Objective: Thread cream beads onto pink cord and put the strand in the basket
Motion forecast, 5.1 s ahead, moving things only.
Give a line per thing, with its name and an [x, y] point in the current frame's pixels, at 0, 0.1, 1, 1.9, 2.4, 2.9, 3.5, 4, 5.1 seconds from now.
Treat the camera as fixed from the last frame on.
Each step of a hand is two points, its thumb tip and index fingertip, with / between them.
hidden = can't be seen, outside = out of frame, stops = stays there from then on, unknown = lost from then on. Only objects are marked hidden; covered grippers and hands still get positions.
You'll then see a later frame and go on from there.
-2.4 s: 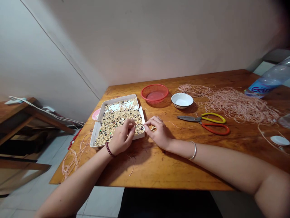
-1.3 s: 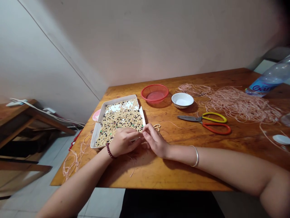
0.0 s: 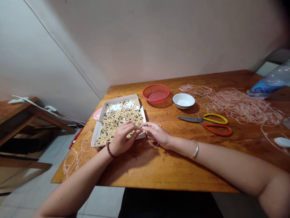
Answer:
left hand: [140, 132]/[142, 132] [140, 130]/[142, 132] [138, 130]/[137, 129] [140, 128]/[137, 123] [140, 129]/[137, 124] [142, 131]/[138, 126] [142, 131]/[138, 125] [142, 131]/[138, 126] [143, 134]/[139, 128]
right hand: [142, 128]/[143, 129] [141, 128]/[143, 133] [147, 125]/[149, 132] [145, 128]/[150, 133] [145, 129]/[150, 133] [143, 129]/[149, 134] [145, 129]/[152, 134] [147, 130]/[153, 134] [143, 131]/[148, 137]

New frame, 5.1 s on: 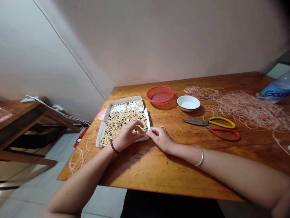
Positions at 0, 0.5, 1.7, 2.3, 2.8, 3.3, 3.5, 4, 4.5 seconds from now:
left hand: [147, 135]/[143, 129] [147, 135]/[144, 132] [143, 128]/[139, 123] [143, 126]/[138, 121] [143, 126]/[137, 121] [143, 126]/[138, 121] [143, 126]/[138, 121] [145, 128]/[140, 124] [148, 135]/[144, 134]
right hand: [147, 132]/[151, 138] [146, 136]/[149, 138] [154, 128]/[157, 133] [156, 127]/[159, 132] [156, 126]/[159, 132] [156, 126]/[159, 132] [156, 126]/[159, 132] [154, 127]/[157, 133] [152, 130]/[155, 137]

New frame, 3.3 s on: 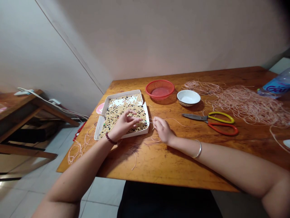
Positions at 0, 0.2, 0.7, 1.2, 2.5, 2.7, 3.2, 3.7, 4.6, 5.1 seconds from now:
left hand: [141, 120]/[136, 115] [142, 120]/[136, 115] [143, 122]/[139, 118] [146, 129]/[142, 128] [142, 127]/[141, 124] [141, 127]/[143, 125] [142, 126]/[142, 125] [143, 127]/[142, 127] [144, 128]/[143, 126] [144, 128]/[141, 121]
right hand: [155, 121]/[158, 127] [155, 121]/[157, 127] [153, 122]/[156, 127] [150, 125]/[153, 131] [149, 119]/[153, 128] [150, 119]/[155, 128] [147, 124]/[154, 132] [146, 124]/[153, 133] stops

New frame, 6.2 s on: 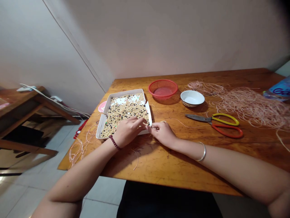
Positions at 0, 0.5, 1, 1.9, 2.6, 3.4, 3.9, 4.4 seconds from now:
left hand: [146, 126]/[144, 124] [147, 130]/[147, 126] [143, 123]/[143, 119] [147, 125]/[144, 118] [148, 125]/[145, 119] [147, 126]/[147, 125] [146, 125]/[143, 121] [147, 126]/[143, 119]
right hand: [147, 129]/[157, 134] [147, 128]/[157, 133] [152, 121]/[159, 129] [150, 122]/[159, 130] stops

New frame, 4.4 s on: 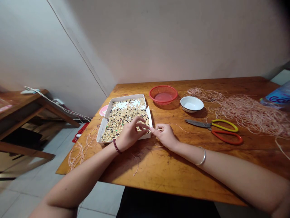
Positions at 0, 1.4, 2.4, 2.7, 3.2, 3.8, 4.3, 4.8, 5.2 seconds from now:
left hand: [148, 131]/[144, 124] [146, 131]/[146, 129] [146, 130]/[145, 130] [147, 131]/[146, 131] [147, 129]/[148, 127] [148, 130]/[147, 124] [147, 130]/[147, 130] [147, 130]/[148, 131] [148, 130]/[149, 131]
right hand: [150, 128]/[159, 135] [150, 127]/[151, 136] [149, 127]/[154, 133] [149, 128]/[153, 134] [151, 127]/[155, 133] stops

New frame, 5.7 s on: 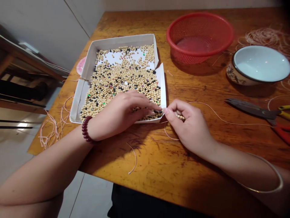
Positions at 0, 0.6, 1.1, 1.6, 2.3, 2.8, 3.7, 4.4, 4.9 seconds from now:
left hand: [154, 111]/[161, 110] [158, 116]/[162, 112] [157, 115]/[162, 111] [157, 115]/[162, 112] [157, 114]/[160, 112] [157, 116]/[160, 113] [157, 117]/[159, 114] [157, 117]/[158, 116] [157, 115]/[159, 112]

